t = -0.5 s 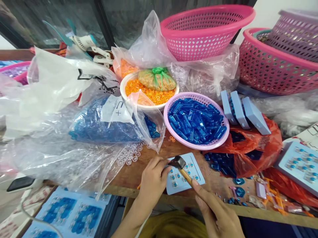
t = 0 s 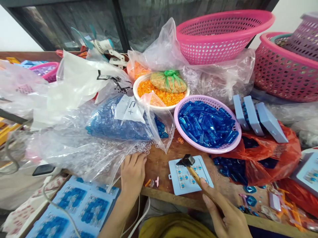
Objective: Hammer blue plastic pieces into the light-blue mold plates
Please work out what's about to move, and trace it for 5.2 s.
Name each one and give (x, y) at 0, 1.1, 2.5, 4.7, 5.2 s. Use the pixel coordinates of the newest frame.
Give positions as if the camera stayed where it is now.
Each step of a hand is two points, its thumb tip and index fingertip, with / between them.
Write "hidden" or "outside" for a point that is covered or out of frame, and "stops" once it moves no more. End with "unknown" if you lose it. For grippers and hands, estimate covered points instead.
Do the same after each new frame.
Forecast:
small hammer with wooden handle: (197, 179) (208, 191) (200, 187) hidden (206, 190)
left hand: (144, 159)/(147, 158) (179, 171)/(181, 170) (142, 165)/(143, 164) (178, 179)/(181, 179) (155, 148)/(157, 146)
right hand: (206, 200)/(199, 182) (215, 215)/(209, 194) (209, 211)/(203, 191) unknown

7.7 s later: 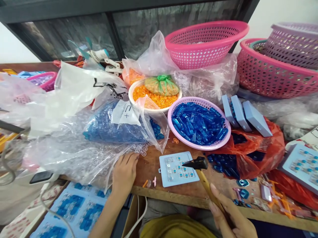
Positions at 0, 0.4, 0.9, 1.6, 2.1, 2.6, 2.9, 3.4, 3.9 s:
small hammer with wooden handle: (206, 183) (208, 185) (212, 186) (207, 186) (198, 182) (201, 180) (209, 180) (215, 181) (204, 179)
left hand: (136, 160)/(140, 157) (146, 164)/(147, 161) (148, 166)/(149, 164) (178, 166)/(180, 164) (177, 165)/(180, 165) (144, 157)/(147, 156) (150, 157)/(153, 155) (177, 163)/(179, 162) (179, 164)/(183, 161)
right hand: (213, 210)/(209, 189) (215, 211)/(214, 188) (218, 210)/(217, 187) (214, 209)/(210, 189) (210, 209)/(202, 187) (209, 202)/(202, 185) (215, 201)/(211, 183) (220, 203)/(217, 186) (216, 201)/(209, 183)

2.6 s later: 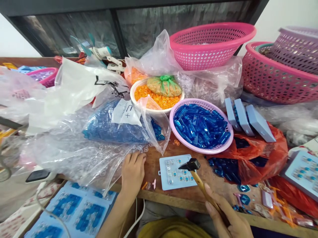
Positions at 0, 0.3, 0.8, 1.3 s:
small hammer with wooden handle: (201, 184) (209, 184) (215, 185) (205, 182)
left hand: (144, 158)/(147, 157) (150, 158)/(152, 156) (178, 166)/(180, 164) (179, 166)/(183, 163)
right hand: (209, 206)/(203, 188) (215, 205)/(211, 187) (220, 208)/(218, 190) (216, 205)/(210, 187)

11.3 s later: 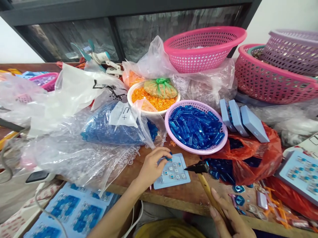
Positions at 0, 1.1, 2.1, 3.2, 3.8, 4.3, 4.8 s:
small hammer with wooden handle: (207, 188) (199, 180) (189, 178) (208, 185) (219, 194) (220, 192) (225, 192)
translucent blue plastic piece: (168, 157) (171, 161) (170, 164) (171, 165) (171, 165) (171, 165) hidden
left hand: (164, 158)/(171, 159) (172, 163)/(172, 163) (169, 166)/(170, 163) (146, 162)/(151, 161) (147, 158)/(151, 155) (172, 152)/(175, 152) (188, 138)/(185, 137)
right hand: (213, 211)/(211, 192) (206, 200)/(200, 183) (198, 199)/(191, 180) (214, 207)/(212, 188) (223, 218)/(221, 199) (225, 216)/(223, 198) (229, 218)/(229, 197)

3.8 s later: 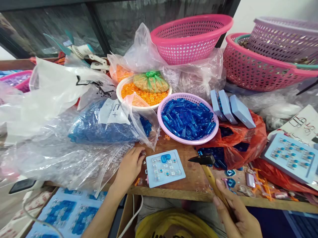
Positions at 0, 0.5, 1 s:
left hand: (142, 154)/(146, 151) (166, 145)/(169, 145) (182, 131)/(178, 130)
right hand: (217, 201)/(214, 184) (218, 199)/(216, 183) (222, 200)/(221, 182)

